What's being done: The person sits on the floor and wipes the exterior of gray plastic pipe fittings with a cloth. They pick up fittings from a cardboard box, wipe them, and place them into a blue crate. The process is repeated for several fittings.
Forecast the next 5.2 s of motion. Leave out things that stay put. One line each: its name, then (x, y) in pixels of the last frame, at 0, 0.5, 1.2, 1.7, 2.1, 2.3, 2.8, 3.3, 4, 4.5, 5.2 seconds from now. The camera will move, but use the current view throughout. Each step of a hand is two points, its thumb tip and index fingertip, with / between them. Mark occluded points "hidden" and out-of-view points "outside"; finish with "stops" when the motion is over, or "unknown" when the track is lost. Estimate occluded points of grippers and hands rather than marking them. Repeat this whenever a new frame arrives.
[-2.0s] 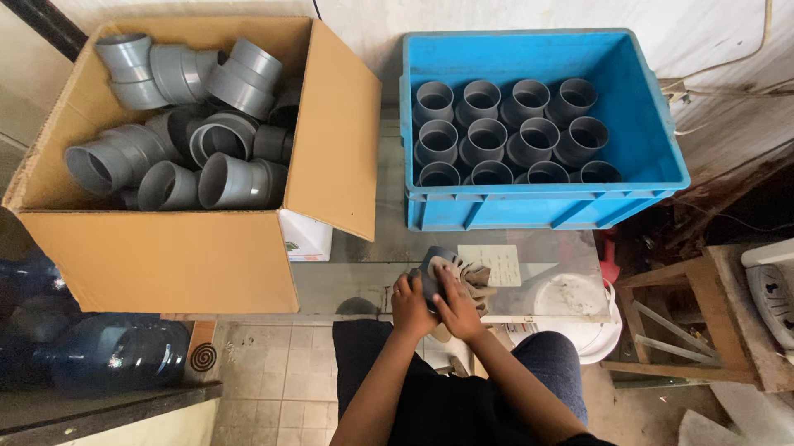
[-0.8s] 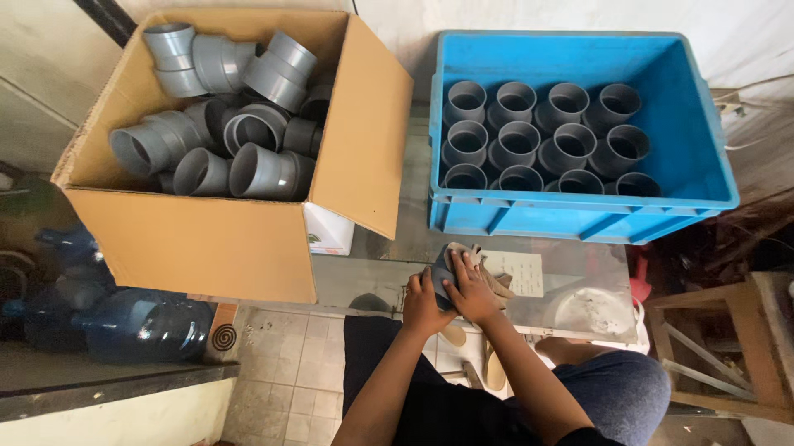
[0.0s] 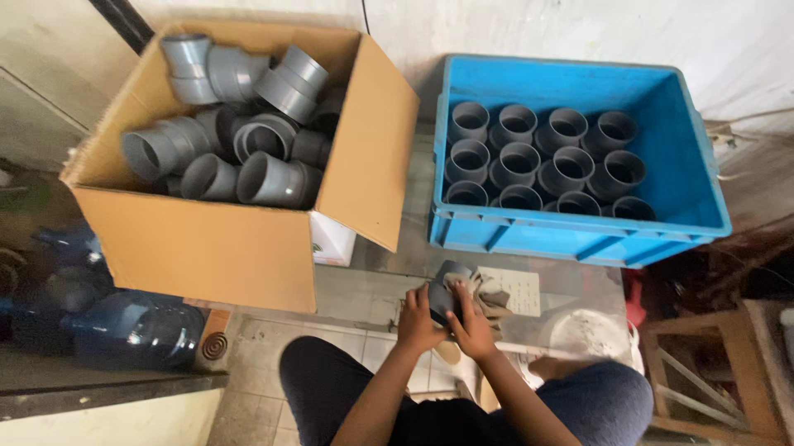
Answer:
gray plastic pipe fitting: (447, 290) (446, 287) (444, 287) (440, 284) (444, 282) (446, 281) (440, 278) (432, 278) (438, 285) (440, 289) (447, 293)
left hand: (450, 326)/(427, 283) (451, 320)/(429, 281) (451, 324)/(427, 284) (448, 313)/(417, 281) (439, 300)/(424, 280) (435, 299)/(425, 280) (432, 293)/(419, 280) (431, 291)/(412, 290) (446, 301)/(427, 282) (437, 289)/(428, 278) (446, 290)/(431, 276)
right hand: (446, 311)/(456, 281) (447, 311)/(455, 282) (444, 298)/(456, 270) (448, 307)/(458, 277) (462, 311)/(470, 289) (448, 317)/(458, 288) (446, 303)/(456, 274) (436, 301)/(440, 275) (443, 294)/(443, 266) (452, 291)/(462, 272) (457, 299)/(464, 275)

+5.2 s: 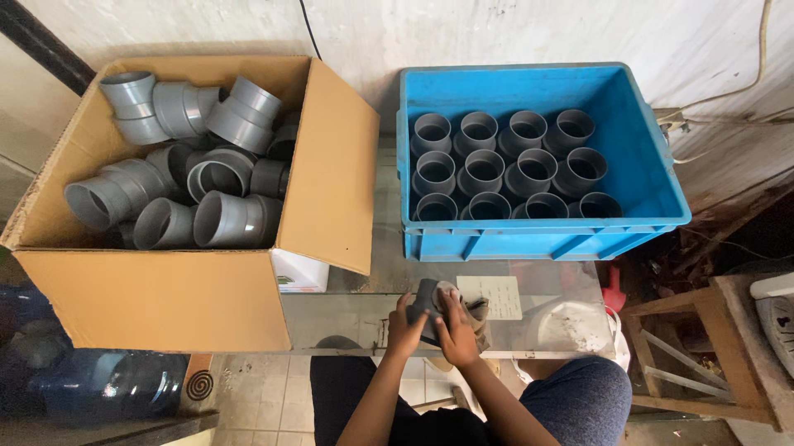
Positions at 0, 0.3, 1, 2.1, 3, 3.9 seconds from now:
left hand: (426, 307)/(410, 293) (435, 314)/(413, 297) (438, 323)/(415, 301) (418, 315)/(417, 297) (419, 310)/(404, 306) (436, 338)/(417, 295)
right hand: (437, 316)/(441, 290) (450, 305)/(461, 294) (444, 320)/(452, 295) (423, 334)/(431, 303) (418, 358)/(427, 315) (435, 330)/(446, 296)

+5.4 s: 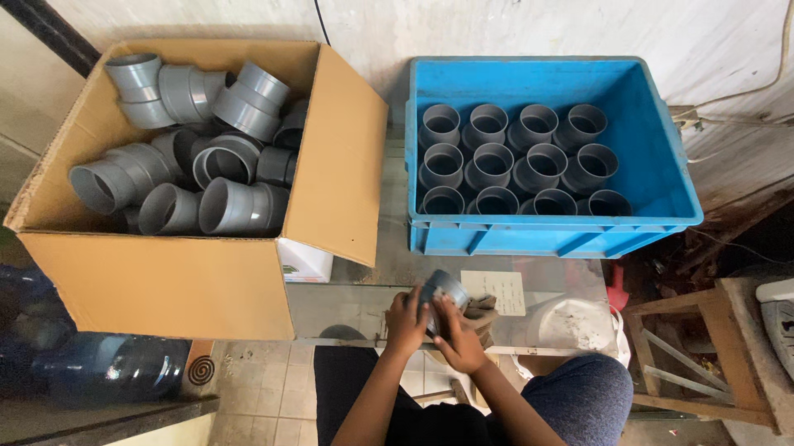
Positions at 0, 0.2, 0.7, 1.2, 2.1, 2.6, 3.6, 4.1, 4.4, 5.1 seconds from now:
gray plastic pipe fitting: (440, 297) (436, 297) (430, 298) (430, 304) (470, 122) (449, 97) (446, 112) stops
left hand: (425, 304)/(421, 285) (426, 306)/(422, 286) (440, 322)/(415, 288) (434, 327)/(404, 294) (466, 156)/(439, 93) (445, 121)/(434, 65) (439, 136)/(432, 100) (442, 102)/(439, 95) (416, 135)/(422, 96) (216, 133)/(221, 64)
right hand: (434, 337)/(444, 296) (433, 307)/(447, 271) (433, 303)/(446, 271) (453, 302)/(462, 275) (466, 150)/(503, 107) (448, 121)/(472, 80) (444, 123)/(464, 92) (449, 125)/(464, 91) (424, 115)/(441, 83) (245, 141)/(258, 62)

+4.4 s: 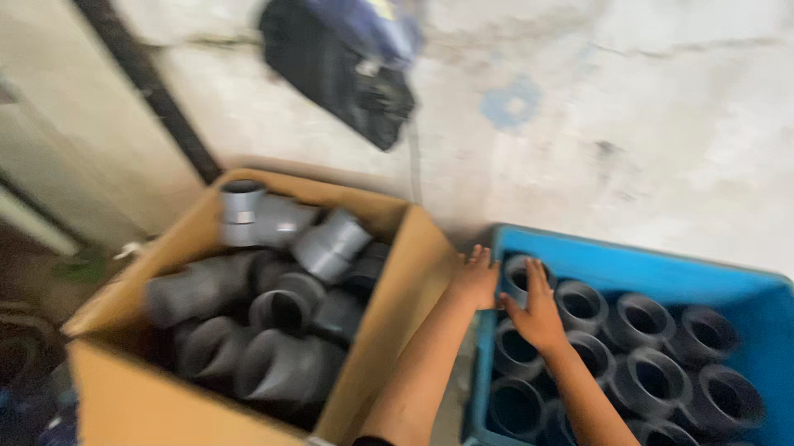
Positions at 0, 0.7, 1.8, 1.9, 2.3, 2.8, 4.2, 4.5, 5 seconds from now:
gray plastic pipe fitting: (331, 244) (331, 244) (287, 252) (283, 258) (279, 286) outside outside outside outside
left hand: (486, 304)/(499, 262) (279, 269)/(305, 208) (276, 290)/(273, 214) (269, 296)/(269, 216) (254, 342)/(249, 237) outside/(398, 399) outside outside outside
right hand: (500, 292)/(524, 259) (304, 280)/(340, 209) (301, 290)/(286, 215) (298, 296)/(285, 220) (317, 325)/(291, 238) outside/(445, 418) outside outside outside

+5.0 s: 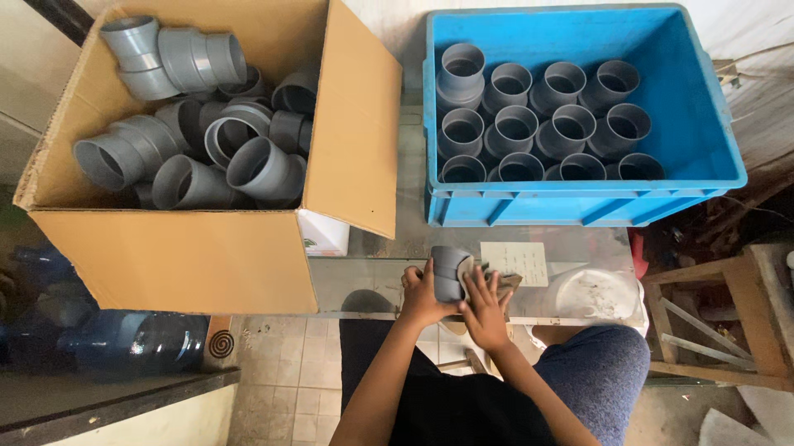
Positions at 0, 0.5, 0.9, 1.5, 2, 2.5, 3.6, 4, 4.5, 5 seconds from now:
left hand: (462, 312)/(429, 260) (450, 300)/(435, 260) (447, 298)/(436, 266) (453, 302)/(415, 268) (427, 288)/(418, 267) (446, 289)/(429, 268) (452, 305)/(429, 265) (446, 300)/(426, 261) (437, 282)/(424, 262) (437, 280)/(429, 266)
right hand: (458, 302)/(461, 274) (456, 296)/(458, 269) (461, 282)/(470, 258) (451, 302)/(451, 274) (452, 310)/(459, 275) (458, 293)/(476, 262) (446, 298)/(459, 264) (441, 306)/(454, 268) (452, 292)/(474, 259) (453, 290)/(471, 260)

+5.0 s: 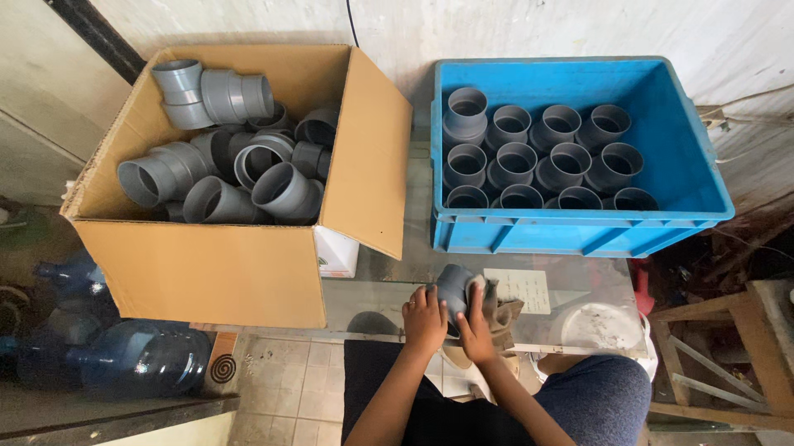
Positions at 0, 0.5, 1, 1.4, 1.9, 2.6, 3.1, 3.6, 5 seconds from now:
left hand: (443, 302)/(435, 288) (453, 313)/(432, 289) (457, 325)/(432, 287) (442, 322)/(430, 285) (443, 323)/(431, 282) (454, 320)/(437, 283) (456, 321)/(437, 287) (450, 312)/(440, 285) (455, 317)/(437, 284)
right hand: (458, 312)/(476, 284) (456, 315)/(476, 283) (454, 314)/(468, 281) (439, 328)/(448, 291) (438, 326)/(449, 288) (450, 308)/(461, 272) (450, 310)/(465, 276) (454, 308)/(472, 272) (451, 315)/(452, 294)

